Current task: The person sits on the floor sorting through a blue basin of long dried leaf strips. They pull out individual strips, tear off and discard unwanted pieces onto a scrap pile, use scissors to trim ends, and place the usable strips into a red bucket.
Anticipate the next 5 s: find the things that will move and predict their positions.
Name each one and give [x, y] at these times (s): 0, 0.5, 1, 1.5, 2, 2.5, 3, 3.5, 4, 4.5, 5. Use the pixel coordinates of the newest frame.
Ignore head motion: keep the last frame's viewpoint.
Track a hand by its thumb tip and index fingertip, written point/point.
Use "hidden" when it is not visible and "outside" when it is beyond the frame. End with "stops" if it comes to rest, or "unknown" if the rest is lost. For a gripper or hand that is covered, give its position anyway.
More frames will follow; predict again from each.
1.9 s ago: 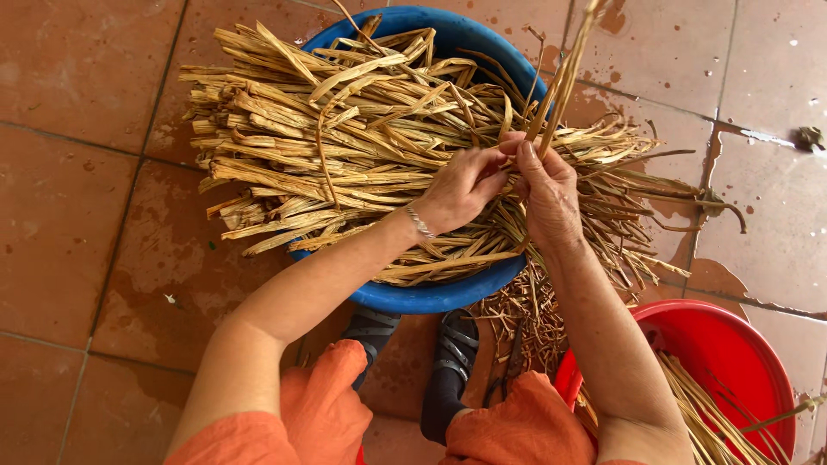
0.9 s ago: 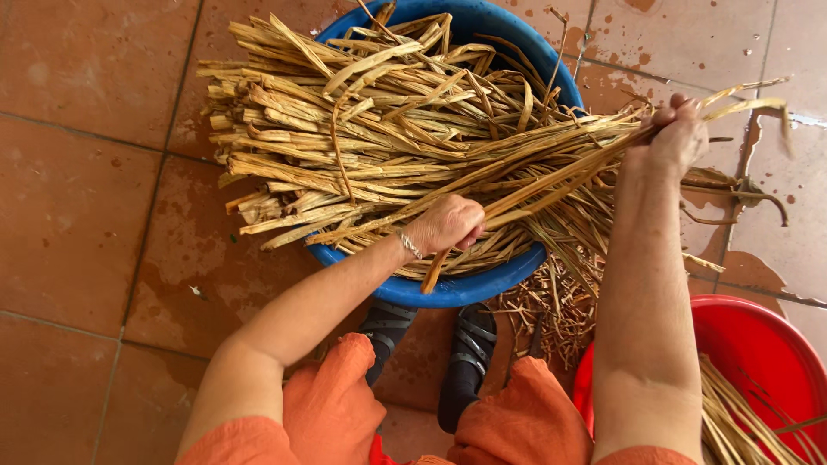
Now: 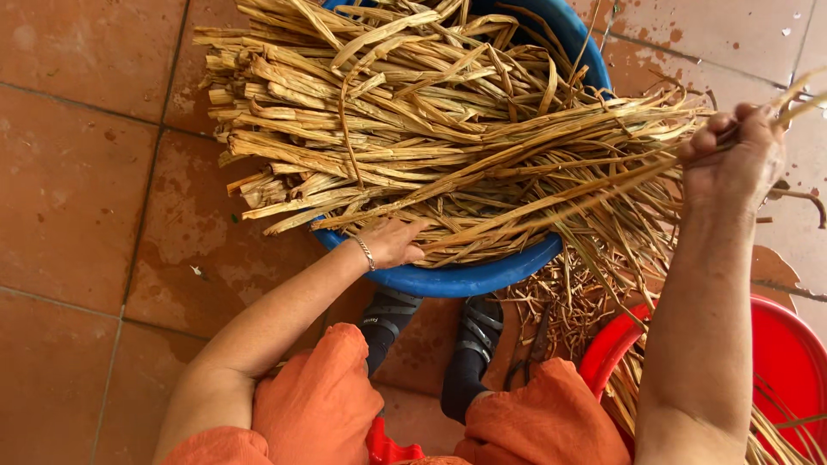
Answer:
bunch of dried leaf strips: [620, 187] [594, 194] [609, 161] [588, 115] [603, 155] [624, 169] [610, 198] [655, 209] [613, 221] [613, 160] [605, 143]
left hand: [426, 253]/[424, 229] [469, 189]/[471, 181] [425, 230]/[441, 208] [563, 130]/[565, 125] [524, 184]/[514, 203] [484, 203]/[472, 228] [425, 231]/[422, 247] [423, 203]/[423, 196] [430, 153]/[432, 155] [461, 209]/[467, 184] [596, 90]/[594, 91]
right hand: [765, 110]/[746, 113] [657, 116]/[615, 138] [692, 91]/[681, 87] [583, 101]/[574, 102] [702, 84]/[682, 95] [805, 107]/[794, 113] outside outside [653, 125]/[622, 136] [677, 80]/[663, 74] [623, 46]/[608, 53]

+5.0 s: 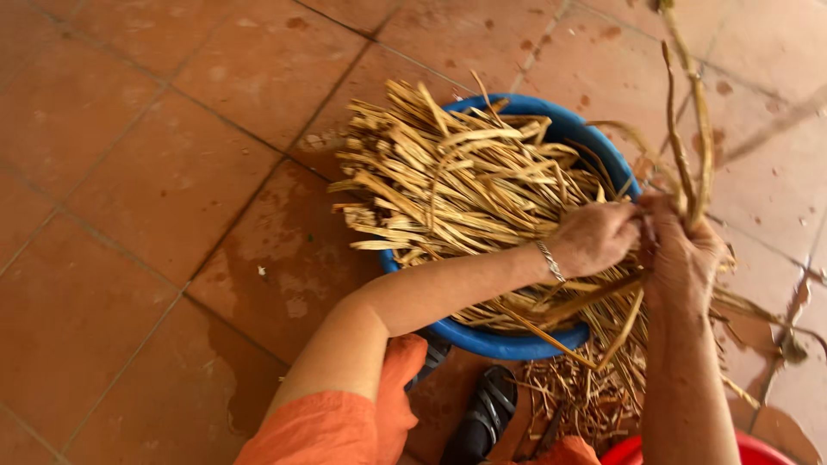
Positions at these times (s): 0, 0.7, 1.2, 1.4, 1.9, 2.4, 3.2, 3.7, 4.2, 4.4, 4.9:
bunch of dried leaf strips: [640, 265] [676, 244] [668, 287] [671, 302] [703, 262] [564, 290] [478, 295] [581, 259] outside outside outside
left hand: [637, 225]/[635, 226] [576, 227]/[558, 237] [494, 252]/[478, 261] [474, 258]/[468, 262] [564, 328]/[578, 261] [463, 301]/[471, 266] [446, 303]/[466, 284] [491, 283]/[490, 276] [449, 284]/[453, 265] [433, 286]/[434, 268] [408, 282]/[411, 263]
right hand: [661, 197]/[650, 200] outside outside outside outside [596, 244]/[592, 247] [490, 284]/[494, 262] [632, 229]/[643, 235] outside outside outside

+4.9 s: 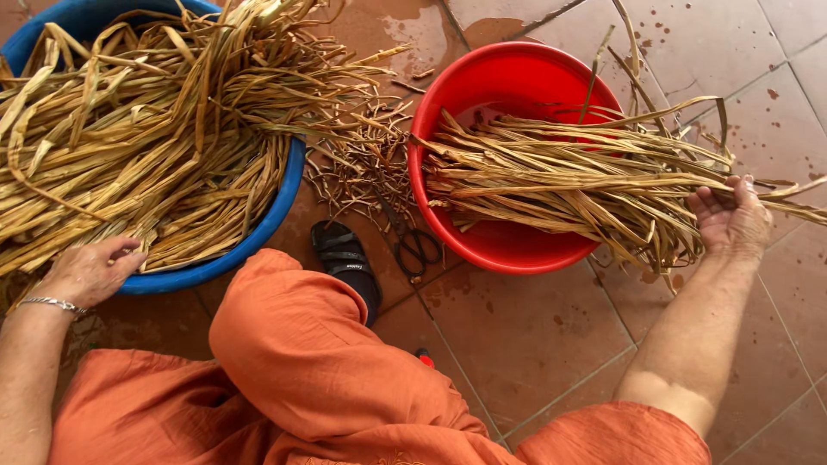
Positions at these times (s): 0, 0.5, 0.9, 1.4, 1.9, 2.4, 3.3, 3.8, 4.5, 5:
bunch of dried leaf strips: [620, 183] [586, 184] hidden hidden hidden hidden hidden hidden hidden hidden
bunch of dried leaf strips: hidden hidden hidden hidden hidden hidden [210, 96] [239, 105] [275, 133] [171, 80]
left hand: [144, 253]/[137, 240] [139, 265]/[130, 254] [168, 231]/[160, 219] [186, 198]/[175, 190] [153, 211]/[159, 205] [173, 126]/[158, 110] [178, 151]/[190, 171] [178, 168]/[190, 181] [171, 173]/[174, 184] [169, 142]/[185, 150]
right hand: [745, 175]/[730, 179] [676, 206]/[694, 211] [515, 160]/[523, 159] [325, 151]/[325, 148] [185, 14]/[181, 21] [63, 25]/[69, 42] outside/[202, 8] outside [446, 0]/[433, 4] [194, 66]/[205, 74]

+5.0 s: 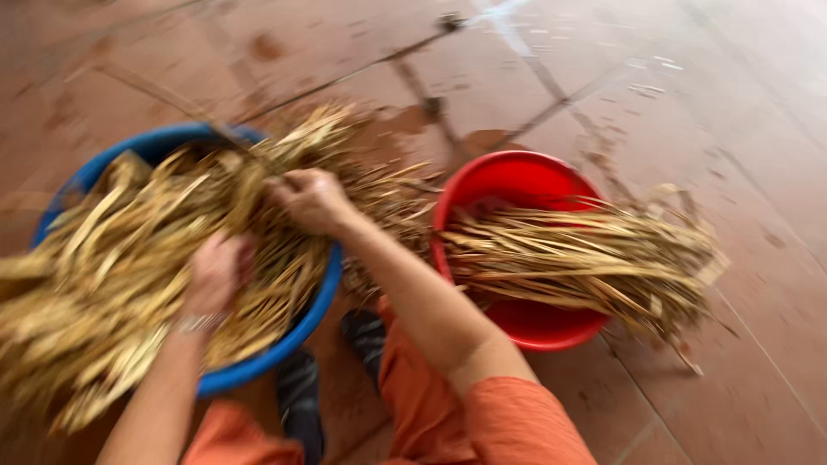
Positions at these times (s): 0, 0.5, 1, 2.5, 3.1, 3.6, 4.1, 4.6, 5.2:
bunch of dried leaf strips: [248, 194] [285, 188] [303, 176] [326, 184] [306, 159] [272, 153] [299, 159] [336, 164] [337, 166]
left hand: [237, 244]/[248, 250] [273, 207]/[288, 224] [264, 232]/[277, 252] [229, 267]/[219, 250] [262, 274]/[268, 267] [261, 167]/[260, 147] [280, 187]/[291, 204] [274, 222]/[268, 242] [244, 240]/[247, 255]
right hand: [272, 183]/[277, 188] [279, 145]/[279, 156] [326, 106]/[326, 118] [302, 168]/[313, 186] [309, 109]/[306, 113] [259, 139]/[259, 133] [310, 114]/[308, 128] [395, 91]/[391, 96] [421, 79]/[419, 83]

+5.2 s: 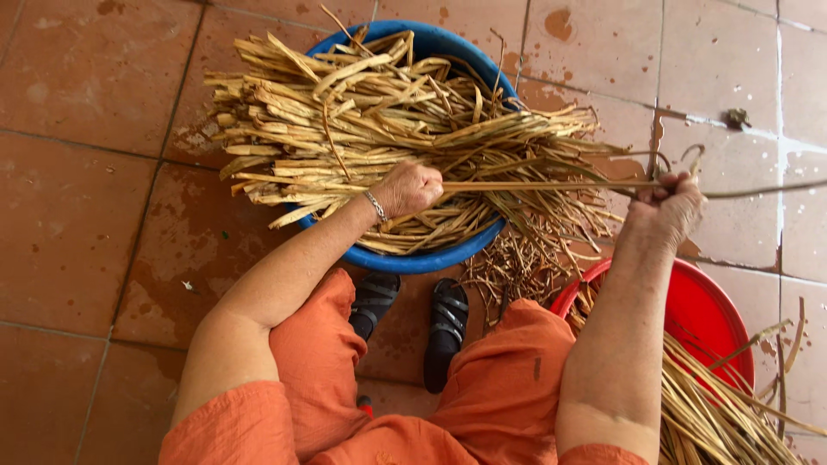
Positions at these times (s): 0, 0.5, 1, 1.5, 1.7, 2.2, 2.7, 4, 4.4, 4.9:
bunch of dried leaf strips: [556, 186] [528, 164] [489, 172] [533, 179] [533, 176] [549, 199] [556, 210] [526, 157] [543, 185] [559, 222]
left hand: [435, 184]/[426, 195] [426, 164]/[434, 176] [488, 158]/[486, 187] [463, 194]/[455, 217] [452, 199]/[446, 218] [391, 231]/[381, 225] [377, 187]/[378, 182] [513, 159]/[520, 160] [491, 194]/[481, 212] [410, 208]/[400, 219]
right hand: [698, 172]/[693, 174] [602, 131]/[586, 143] [503, 128]/[512, 146] [606, 124]/[595, 143] [615, 125]/[604, 148] [648, 125]/[628, 136] [596, 142]/[587, 142] [545, 121]/[528, 119] [624, 138]/[608, 137] [721, 215]/[717, 204]

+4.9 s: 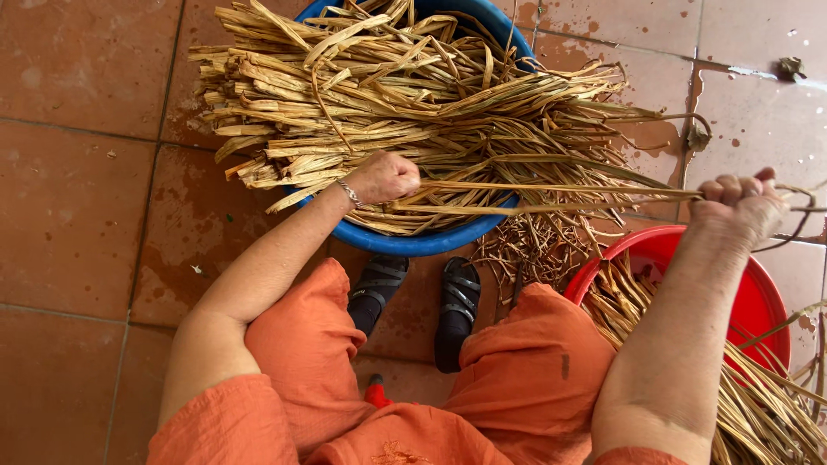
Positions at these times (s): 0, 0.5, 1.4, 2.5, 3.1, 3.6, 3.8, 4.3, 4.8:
bunch of dried leaf strips: [581, 192] [579, 197] [567, 183] [542, 99] [538, 117] [571, 133] [583, 163] [583, 187] [585, 203]
left hand: [416, 182]/[406, 194] [389, 198]/[389, 203] [410, 146]/[412, 153] [482, 136]/[491, 101] [512, 124]/[518, 133] [489, 157]/[482, 170] [455, 173]/[442, 187] [398, 177]/[386, 188] [396, 184]/[390, 190]
right hand: [773, 179]/[769, 166] [814, 159]/[800, 168] [598, 110]/[560, 124] [535, 72]/[583, 2] [551, 81]/[535, 94] [664, 89]/[659, 98] [734, 121]/[731, 127] [801, 183]/[799, 176] outside

